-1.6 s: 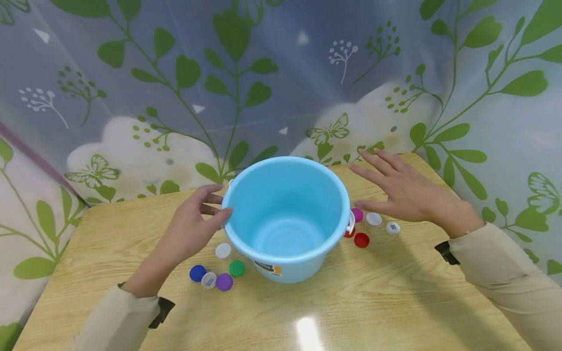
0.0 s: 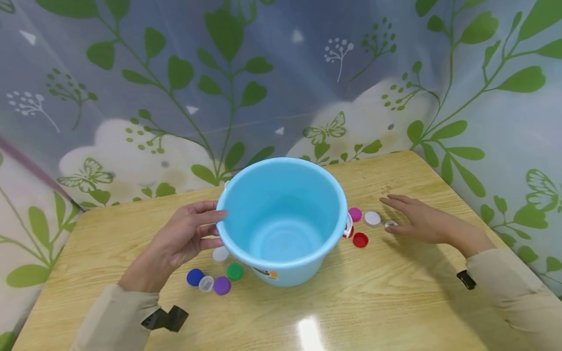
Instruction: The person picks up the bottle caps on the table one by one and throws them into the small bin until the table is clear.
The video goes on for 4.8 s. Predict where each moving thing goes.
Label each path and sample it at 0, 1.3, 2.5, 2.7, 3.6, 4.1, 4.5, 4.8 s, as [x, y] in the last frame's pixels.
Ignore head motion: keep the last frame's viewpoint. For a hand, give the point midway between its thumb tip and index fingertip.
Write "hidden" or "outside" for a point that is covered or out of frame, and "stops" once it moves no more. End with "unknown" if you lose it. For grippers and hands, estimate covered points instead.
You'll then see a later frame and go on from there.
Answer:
white bottle cap with printed code: [391, 226] [391, 227] [391, 179] [383, 169] [305, 173] [286, 195] [284, 202] [284, 205]
right hand: [377, 211] [383, 227] [386, 183] [379, 174] [305, 178] [287, 200] [283, 206] [283, 208]

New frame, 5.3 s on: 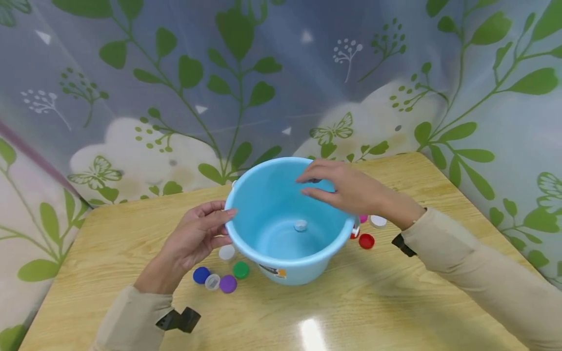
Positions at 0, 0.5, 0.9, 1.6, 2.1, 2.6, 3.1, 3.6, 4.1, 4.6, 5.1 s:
plain white bottle cap: [378, 220] [378, 220] [378, 220] [378, 219] [377, 221] [377, 220] [388, 205] [392, 176] [349, 163] [306, 193] [301, 216]
right hand: [301, 190] [353, 175] [372, 192] [370, 219] [370, 219] [370, 219] [381, 205] [383, 177] [346, 167] [304, 197] [298, 220]

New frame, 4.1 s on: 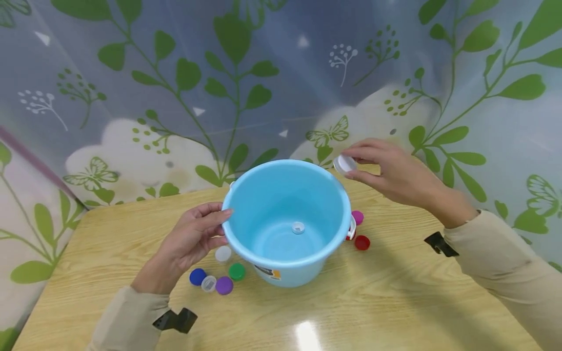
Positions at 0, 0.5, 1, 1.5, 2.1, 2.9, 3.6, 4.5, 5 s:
plain white bottle cap: [344, 164] [302, 194] [297, 217] [304, 254] hidden hidden hidden hidden hidden
magenta bottle cap: [357, 217] [357, 217] [357, 217] [357, 217] [357, 217] [358, 217] [359, 217] [356, 166] [315, 166]
right hand: [341, 168] [300, 197] [294, 220] [295, 209] [346, 177] [348, 220] [350, 217] [348, 170] [310, 171]

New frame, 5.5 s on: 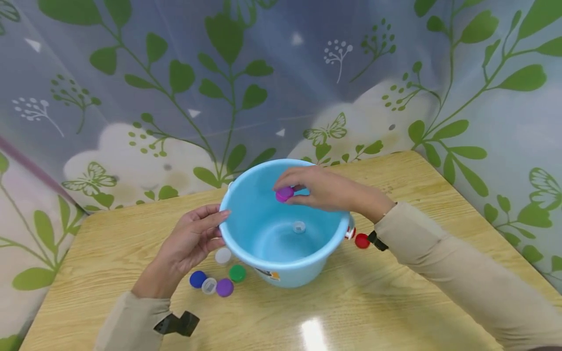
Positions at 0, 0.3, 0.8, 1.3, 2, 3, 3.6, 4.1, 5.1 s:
magenta bottle cap: [284, 194] [284, 201] [301, 253] hidden hidden hidden hidden hidden hidden
red bottle cap: [362, 241] [362, 241] [362, 241] [362, 241] [362, 241] [366, 241] [378, 201] [353, 162] [281, 186]
right hand: [281, 200] [281, 206] [281, 195] [319, 161] [358, 225] [359, 239] [369, 203] [345, 165] [279, 192]

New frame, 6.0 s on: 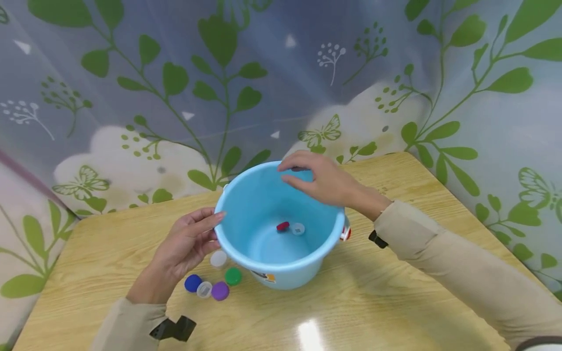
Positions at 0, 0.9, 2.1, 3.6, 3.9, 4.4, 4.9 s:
red bottle cap: [347, 234] [346, 235] [355, 205] [270, 205] [266, 237] stops
right hand: [282, 176] [339, 223] [350, 205] [268, 208] [273, 200] [311, 168] [327, 180]

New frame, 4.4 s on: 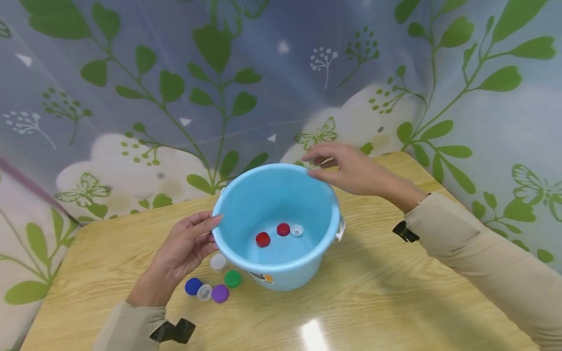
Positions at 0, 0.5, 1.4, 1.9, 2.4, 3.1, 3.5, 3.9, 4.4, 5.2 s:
dark purple bottle cap: hidden hidden hidden [191, 255] [190, 254] [192, 253] [185, 244] [191, 209] [244, 208] [250, 230]
left hand: [224, 215] [224, 215] [224, 216] [195, 234] [200, 244] [199, 254] [198, 240] [201, 207] [250, 212] [259, 228]
right hand: [305, 169] [322, 181] [318, 186] stops

